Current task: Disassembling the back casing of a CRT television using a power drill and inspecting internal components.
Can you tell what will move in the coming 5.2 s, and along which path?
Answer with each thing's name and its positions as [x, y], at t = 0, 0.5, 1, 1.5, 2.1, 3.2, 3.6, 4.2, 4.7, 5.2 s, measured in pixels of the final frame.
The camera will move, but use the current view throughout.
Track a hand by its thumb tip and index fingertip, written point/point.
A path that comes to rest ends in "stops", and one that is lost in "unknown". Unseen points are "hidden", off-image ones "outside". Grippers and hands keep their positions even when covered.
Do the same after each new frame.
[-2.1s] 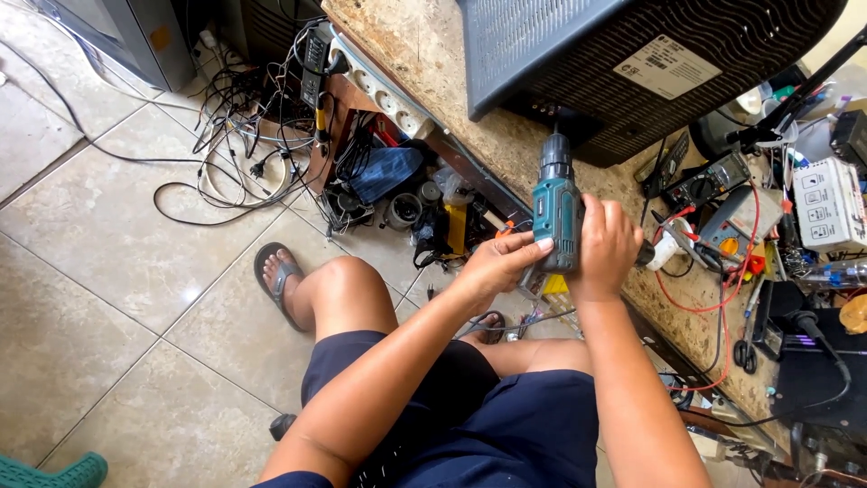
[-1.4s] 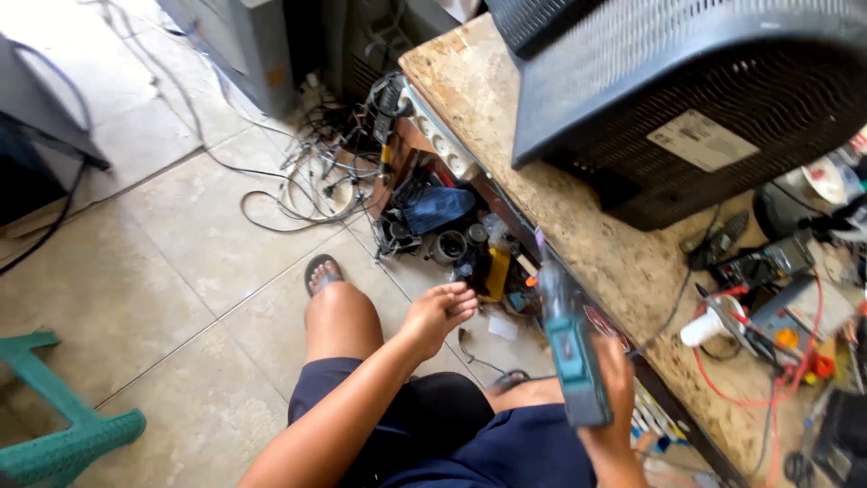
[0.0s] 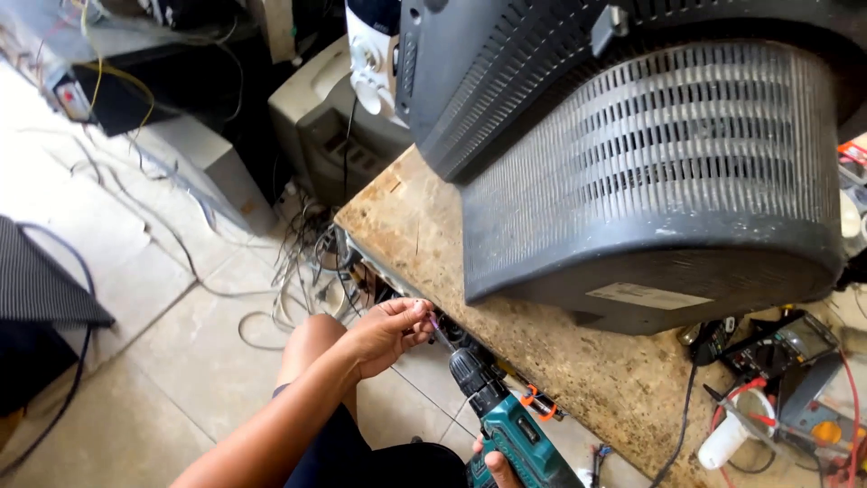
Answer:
teal cordless drill: [515, 434] [430, 340] [388, 227] [381, 205] [390, 196] [361, 282] [370, 299] [384, 322] [395, 338] [392, 200]
left hand: [425, 306]/[430, 310] [401, 206]/[402, 214] [410, 137]/[419, 135] [407, 127]/[416, 126] [333, 134]/[348, 124] [325, 152]/[341, 152] [327, 161]/[348, 167] [355, 187]/[362, 189] [364, 196]/[367, 202] [328, 200]/[348, 201]
right hand: [483, 447]/[478, 438] [415, 339]/[404, 317] [364, 214]/[368, 210] [359, 188]/[344, 194] [371, 173]/[363, 183] [318, 284]/[336, 276] [325, 298]/[343, 282] [338, 318]/[359, 297] [353, 334]/[360, 337] [315, 201]/[389, 178]

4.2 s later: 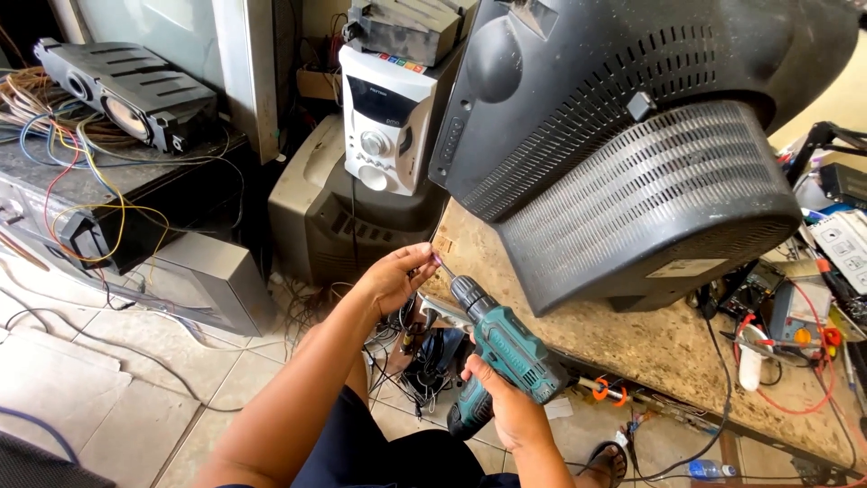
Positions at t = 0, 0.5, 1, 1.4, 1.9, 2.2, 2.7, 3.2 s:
teal cordless drill: [509, 347] [519, 359] [565, 235] [614, 40] [598, 36] [590, 49] [596, 38] [586, 31]
left hand: [428, 248]/[432, 249] [438, 253]/[440, 258] [398, 267]/[411, 264] [379, 340]/[387, 333] [370, 333]/[386, 336] [372, 335]/[385, 336] [371, 336]/[383, 336] [379, 348]/[387, 338]
right hand: [472, 357]/[472, 337] [483, 368]/[484, 371] [526, 248]/[531, 224] [566, 58]/[579, 51] [552, 51]/[570, 51] [543, 62]/[558, 65] [547, 55]/[563, 53] [541, 56]/[569, 51]

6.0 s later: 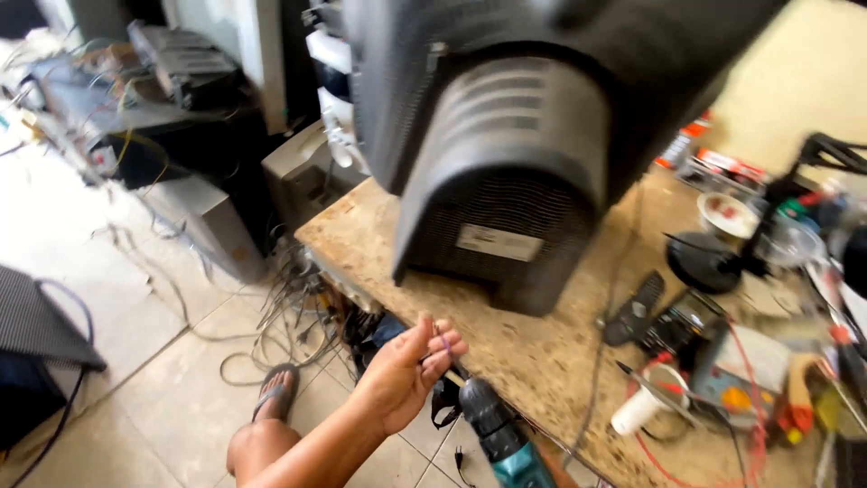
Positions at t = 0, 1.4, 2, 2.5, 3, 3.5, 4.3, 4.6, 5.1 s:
teal cordless drill: hidden [857, 97] [857, 92] [815, 248] [635, 403] [549, 477] outside outside [680, 387]
left hand: [423, 317]/[446, 330] [550, 97]/[528, 121] [552, 109]/[532, 124] [472, 147]/[478, 177] [396, 483]/[412, 462] [434, 406]/[441, 393] [462, 403]/[472, 402] [452, 355]/[490, 375] [464, 273]/[475, 256]

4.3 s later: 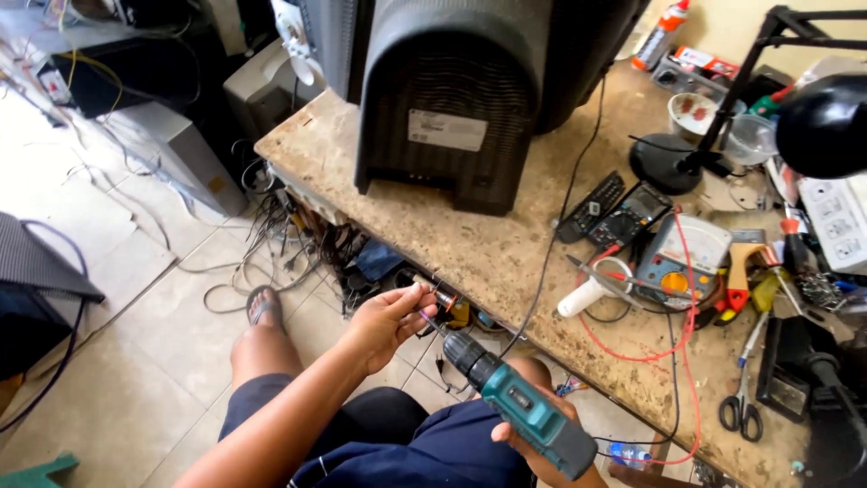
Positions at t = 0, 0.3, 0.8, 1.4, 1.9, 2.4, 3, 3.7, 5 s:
teal cordless drill: [526, 407] [533, 407] [618, 263] [601, 166] [592, 150] [593, 150] [592, 149] [595, 150] [607, 184]
left hand: [419, 289]/[430, 290] [406, 245]/[447, 266] [396, 147]/[406, 131] outside outside outside outside outside outside
right hand: [495, 424]/[507, 410] [510, 416]/[525, 362] [651, 258]/[643, 236] [629, 155]/[627, 152] [630, 154]/[620, 140] [633, 153]/[622, 140] [632, 153]/[623, 139] [631, 142]/[623, 141] [639, 203]/[629, 151]

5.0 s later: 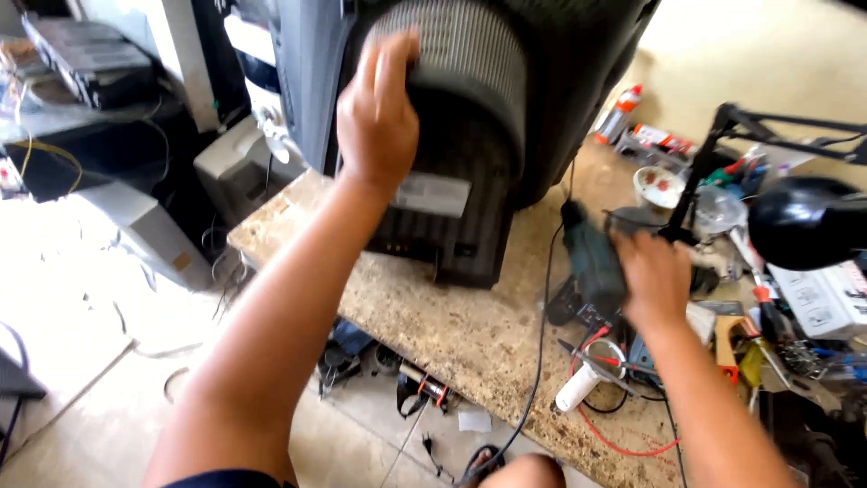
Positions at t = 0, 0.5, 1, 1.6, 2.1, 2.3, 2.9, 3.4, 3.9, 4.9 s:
teal cordless drill: [593, 264] [589, 438] outside outside outside outside outside outside outside [690, 470]
black remote control: [565, 300] [565, 300] [565, 300] [565, 300] [565, 300] [565, 300] [565, 300] [601, 269] [569, 268] [579, 290]
left hand: [388, 61]/[412, 37] [379, 131]/[400, 110] [349, 402]/[359, 392] [374, 449]/[375, 440] [416, 443]/[417, 422] [442, 441]/[442, 438] [723, 428]/[719, 424] [667, 334]/[671, 311] [577, 315]/[563, 287] [502, 345]/[512, 332]
right hand: [626, 283]/[612, 234] [546, 444]/[560, 433] outside outside outside outside outside outside outside [575, 339]/[593, 313]

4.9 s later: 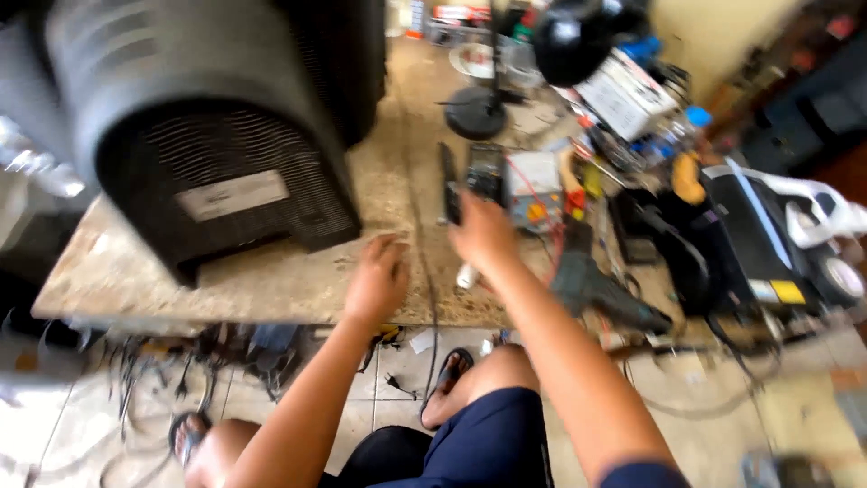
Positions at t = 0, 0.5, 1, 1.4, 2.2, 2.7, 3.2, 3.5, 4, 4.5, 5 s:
black remote control: [448, 183] [447, 171] [443, 177] [618, 216] [737, 230] [751, 217] [754, 241] stops
white plastic headband magnifier: [817, 213] [817, 213] [817, 213] [817, 213] [817, 213] [817, 213] [817, 211] [857, 190] [615, 278] [716, 238] [793, 213]
left hand: [402, 263]/[405, 248] [403, 262]/[405, 260] [402, 260]/[404, 258] [402, 256]/[405, 257] [404, 255]/[404, 256] [404, 256]/[405, 255] [403, 256]/[402, 255] [408, 254]/[407, 247] [626, 317]/[571, 270] [697, 314]/[666, 265] [519, 244]/[483, 214]
right hand: [458, 227]/[463, 197] [440, 210]/[446, 188] [439, 215]/[460, 189] [600, 241]/[632, 204] [735, 239]/[780, 233] [747, 242]/[769, 222] [847, 209]/outside outside [639, 334]/[657, 311] [775, 280]/[803, 250] [820, 228]/[839, 214]

